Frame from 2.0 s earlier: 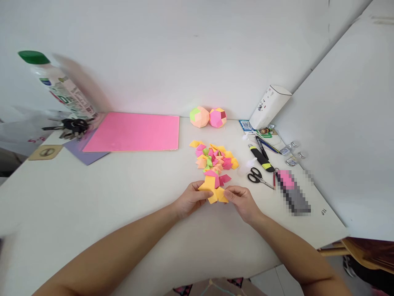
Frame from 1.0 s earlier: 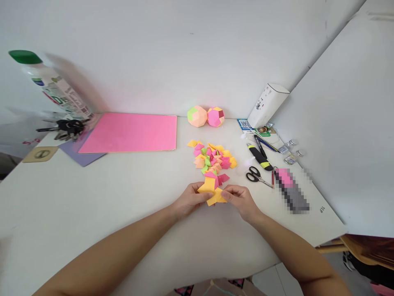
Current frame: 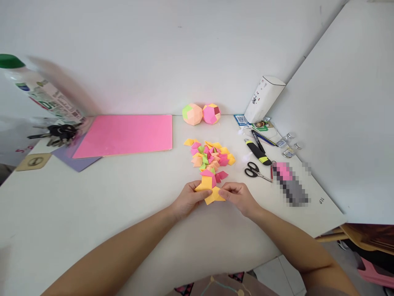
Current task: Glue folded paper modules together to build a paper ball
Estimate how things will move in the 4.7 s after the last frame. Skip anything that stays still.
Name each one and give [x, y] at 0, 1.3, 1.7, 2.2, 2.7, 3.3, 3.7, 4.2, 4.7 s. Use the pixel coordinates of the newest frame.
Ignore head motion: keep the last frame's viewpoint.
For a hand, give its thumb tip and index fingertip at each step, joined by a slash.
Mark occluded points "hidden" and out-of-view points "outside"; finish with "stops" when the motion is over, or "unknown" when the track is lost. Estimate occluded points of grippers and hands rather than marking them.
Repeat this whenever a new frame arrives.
left hand: [212, 190]/[214, 190] [213, 191]/[214, 190] [214, 192]/[216, 190] [215, 195]/[219, 190] [214, 194]/[218, 193] [214, 193]/[218, 191] [215, 194]/[220, 191] [203, 181]/[217, 187] [213, 192]/[215, 189]
right hand: [220, 190]/[221, 198] [219, 190]/[220, 197] [218, 191]/[218, 195] [218, 193]/[219, 197] [217, 195]/[218, 198] [215, 198]/[215, 199] [218, 194]/[218, 193] [225, 196]/[228, 196] [222, 196]/[227, 198]

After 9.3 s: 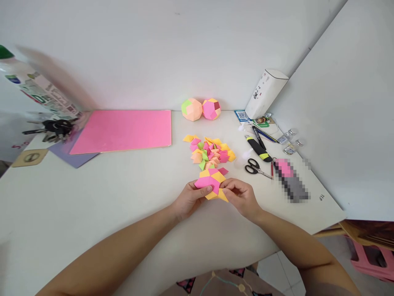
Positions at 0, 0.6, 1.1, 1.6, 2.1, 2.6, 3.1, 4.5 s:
right hand: [223, 190]/[227, 197] [223, 190]/[227, 196] [222, 192]/[225, 199] [222, 192]/[221, 193] [221, 190]/[224, 194] [220, 192]/[225, 194] [223, 190]/[226, 183] [220, 189]/[225, 183]

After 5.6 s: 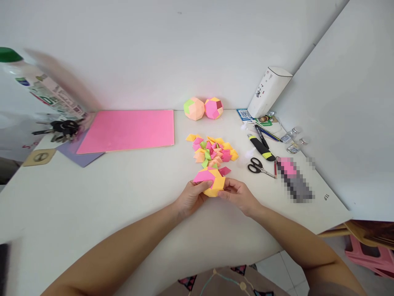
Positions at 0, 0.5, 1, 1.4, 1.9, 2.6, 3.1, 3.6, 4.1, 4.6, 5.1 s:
partly built pink and yellow paper ball: [211, 183] [211, 182] [212, 183] [214, 183] [213, 183] [212, 183] [212, 184] [218, 179] [225, 185] [223, 202] [221, 201]
left hand: [213, 180]/[216, 178] [214, 182]/[217, 179] [215, 183]/[221, 181] [214, 184]/[222, 184] [216, 188]/[221, 185] [216, 187]/[220, 184] [216, 186]/[220, 185] [212, 178]/[216, 182] [210, 179]/[216, 170] [217, 192]/[215, 192] [218, 194]/[218, 196]
right hand: [219, 192]/[220, 189] [219, 192]/[223, 192] [221, 190]/[220, 189] [221, 191]/[221, 190] [219, 193]/[218, 190] [218, 195]/[215, 188] [218, 194]/[217, 191] [229, 176]/[222, 178] [230, 182]/[231, 184] [227, 195]/[224, 188] [224, 190]/[224, 188]

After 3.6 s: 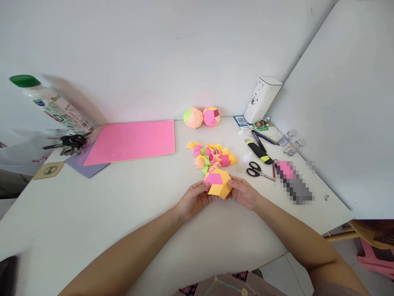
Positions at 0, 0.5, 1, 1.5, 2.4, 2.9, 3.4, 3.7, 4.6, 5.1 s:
partly built pink and yellow paper ball: [218, 183] [224, 189] [224, 206] [222, 205] [215, 204] [213, 205] [213, 206] [213, 206] stops
small translucent glue bottle: [249, 156] [249, 156] [249, 156] [249, 156] [247, 160] [232, 184] [231, 182] [231, 183] [231, 185] [232, 188]
left hand: [211, 183]/[215, 186] [210, 184]/[215, 175] [217, 196]/[215, 196] [218, 198]/[218, 200] [215, 192]/[214, 196] [214, 192]/[212, 196] [214, 192]/[211, 195] [214, 191]/[211, 196] [212, 187]/[212, 190] [213, 187]/[212, 191]
right hand: [228, 180]/[222, 182] [229, 185]/[230, 188] [226, 199]/[224, 192] [224, 194]/[224, 192] [239, 167]/[245, 157] [239, 184]/[228, 180] [239, 181]/[226, 177] [239, 185]/[226, 178] [236, 190]/[226, 180] [238, 194]/[224, 181]

